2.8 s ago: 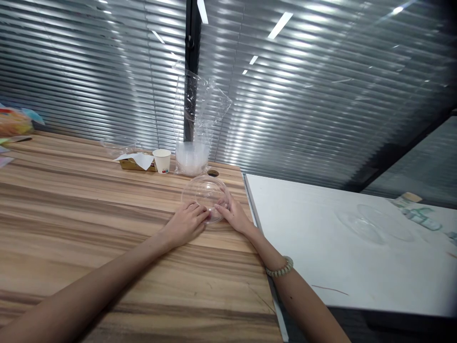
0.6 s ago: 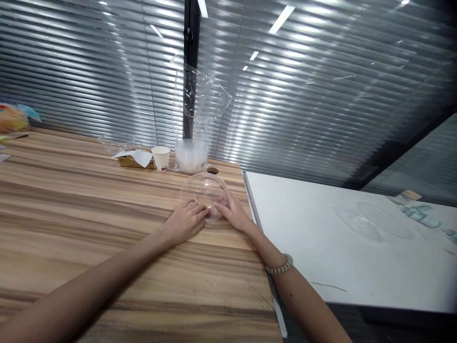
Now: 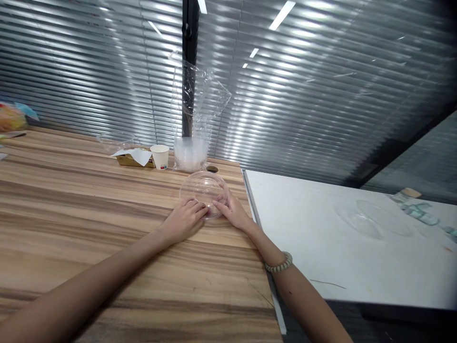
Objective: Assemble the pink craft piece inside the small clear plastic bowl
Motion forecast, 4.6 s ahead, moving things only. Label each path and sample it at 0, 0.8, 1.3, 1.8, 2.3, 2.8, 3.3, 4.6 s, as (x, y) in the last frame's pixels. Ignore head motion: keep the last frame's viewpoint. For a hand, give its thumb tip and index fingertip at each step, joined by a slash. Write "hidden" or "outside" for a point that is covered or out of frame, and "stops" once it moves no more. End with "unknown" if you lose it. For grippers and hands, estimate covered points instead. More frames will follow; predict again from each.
right hand: (214, 202)/(216, 184) (214, 202)/(216, 184) (214, 202)/(217, 183) (214, 203)/(216, 185) (215, 203)/(218, 182) (218, 201)/(221, 181) (221, 198)/(221, 181) (224, 190)/(211, 203)

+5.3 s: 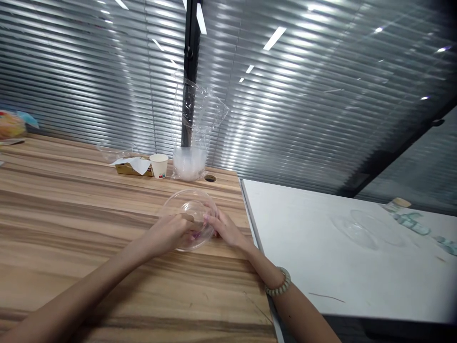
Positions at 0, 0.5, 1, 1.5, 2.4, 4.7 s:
left hand: (192, 233)/(199, 237) (195, 234)/(200, 236) (192, 236)/(197, 235) (191, 238)/(197, 242) (188, 232)/(195, 237) (194, 222)/(205, 224)

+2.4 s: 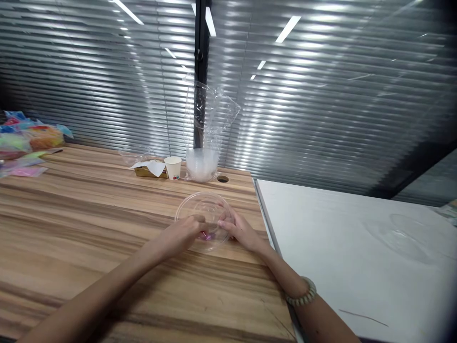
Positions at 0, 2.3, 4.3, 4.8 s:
clear plastic bowl: (204, 221) (209, 219) (217, 209) (218, 206)
small pink craft piece: (206, 235) (209, 239) (212, 218) (211, 223)
left hand: (202, 233)/(209, 238) (208, 223)/(219, 225) (198, 211)/(210, 203) (203, 212)/(204, 190)
right hand: (218, 222)/(216, 201) (225, 215)/(217, 208) (229, 207)/(233, 194) (237, 201)/(226, 202)

